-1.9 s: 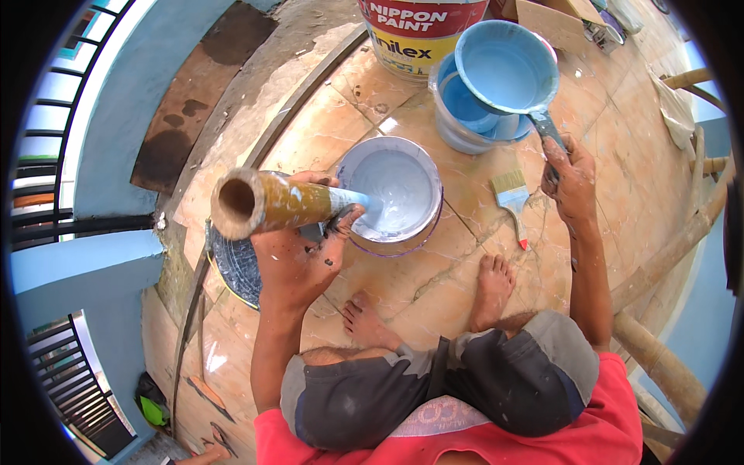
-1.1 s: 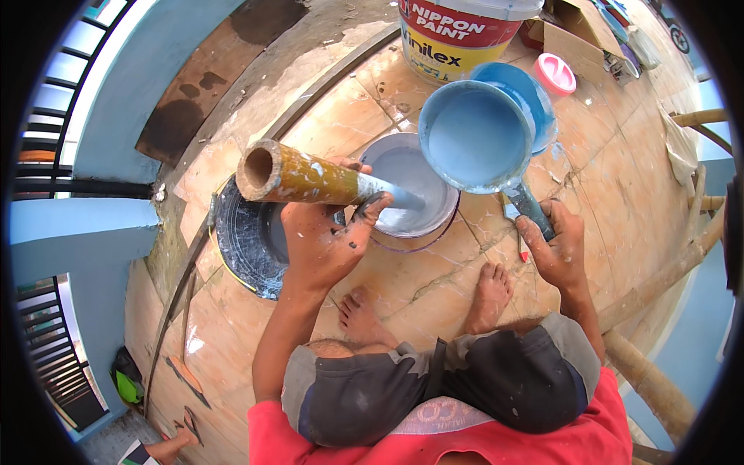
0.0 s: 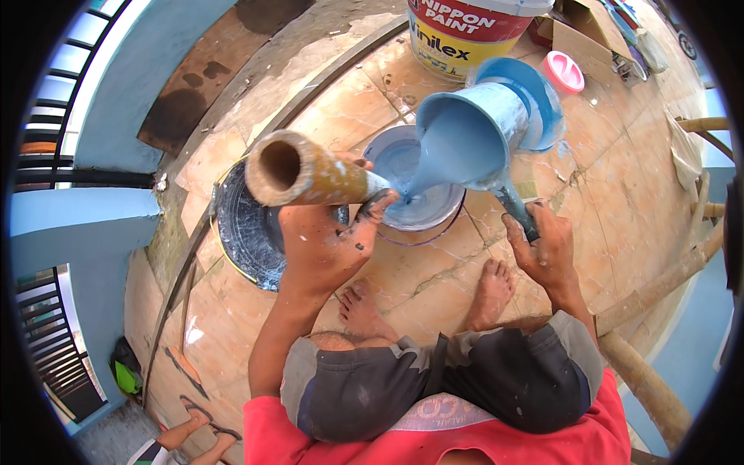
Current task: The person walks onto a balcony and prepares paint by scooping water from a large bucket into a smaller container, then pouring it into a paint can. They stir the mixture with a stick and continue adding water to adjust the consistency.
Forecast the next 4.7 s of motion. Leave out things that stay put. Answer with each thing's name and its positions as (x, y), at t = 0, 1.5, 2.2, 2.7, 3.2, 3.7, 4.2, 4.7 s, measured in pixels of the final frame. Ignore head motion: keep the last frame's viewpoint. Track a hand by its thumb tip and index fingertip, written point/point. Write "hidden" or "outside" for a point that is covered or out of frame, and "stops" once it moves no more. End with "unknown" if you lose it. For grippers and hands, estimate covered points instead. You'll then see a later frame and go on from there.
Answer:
paint-coated bamboo stick: (363, 183) (354, 154) (347, 143) (344, 153) (354, 156) (340, 162) (363, 147) (382, 134)
blue plastic dipper with handle: (471, 138) (452, 143) (490, 105) (504, 100) (510, 107) (568, 87) (515, 98) (529, 105)
left hand: (388, 191)/(365, 164) (381, 165)/(357, 138) (378, 151)/(349, 130) (372, 162)/(343, 135) (375, 168)/(350, 140) (372, 167)/(345, 140) (385, 155)/(362, 128) (403, 151)/(381, 117)
right hand: (507, 224)/(522, 214) (499, 235)/(507, 227) (529, 217)/(541, 215) (554, 199)/(560, 203) (560, 204)/(563, 208) (582, 155)/(577, 163) (536, 142)/(541, 148) (563, 197)/(572, 193)

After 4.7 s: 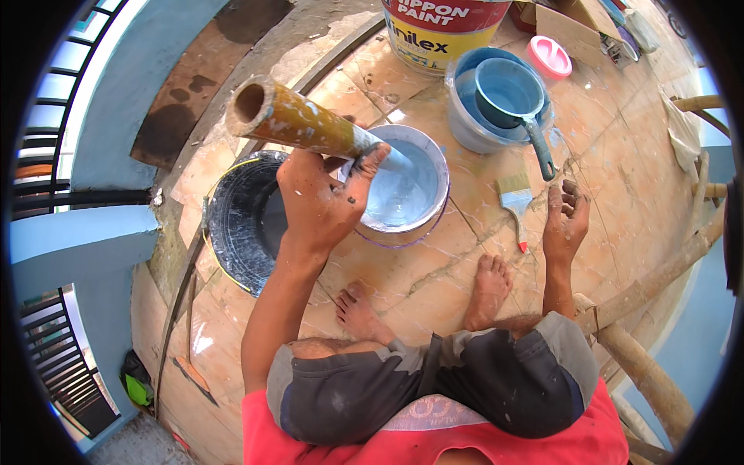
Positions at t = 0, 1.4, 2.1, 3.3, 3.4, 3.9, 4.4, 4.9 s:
paint-coated bamboo stick: (351, 141) (328, 149) (311, 166) (331, 182) (330, 168) (330, 168) (321, 188) (137, 197)
left hand: (374, 155)/(348, 123) (355, 157)/(328, 126) (336, 171)/(310, 142) (359, 194)/(330, 159) (352, 180)/(324, 149) (358, 180)/(328, 147) (349, 202)/(313, 160) (111, 254)/(63, 144)
right hand: (554, 188)/(564, 182) (523, 207)/(533, 198) (510, 216)/(522, 207) (492, 221)/(501, 211) (492, 220)/(501, 211) (490, 220)/(499, 211) (492, 221)/(501, 214) (496, 219)/(504, 211)

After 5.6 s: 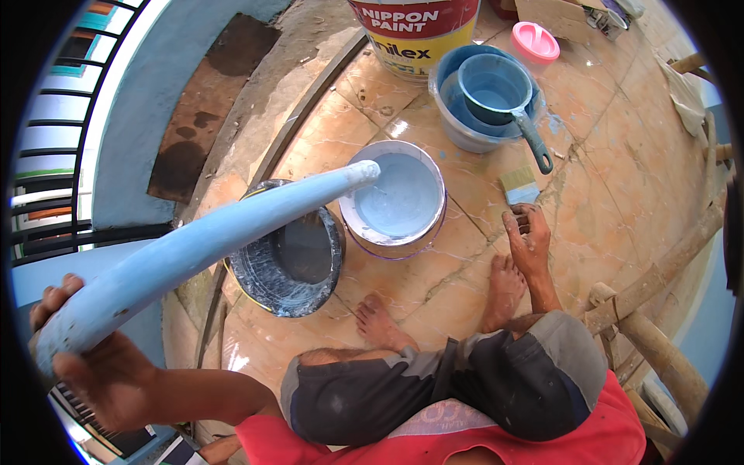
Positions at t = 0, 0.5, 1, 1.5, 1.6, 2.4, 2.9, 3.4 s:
paint-coated bamboo stick: (122, 291) (177, 232) outside (398, 51) (390, 60) (387, 42) stops
small white paint can with purple handle: (393, 195) (393, 195) (393, 195) (393, 195) (393, 195) (393, 195) (395, 183) (361, 248)
flat paintbrush: (522, 193) (522, 193) (522, 193) (522, 193) (527, 195) (543, 216) (668, 267) hidden
left hand: (63, 358)/(45, 297) (121, 242)/(113, 222) unknown
right hand: (504, 219)/(511, 210) (512, 215)/(518, 209) (518, 210)/(523, 207) (520, 221)/(532, 209) (520, 222)/(533, 211) (542, 252)/(549, 245) (598, 340)/(615, 333) unknown

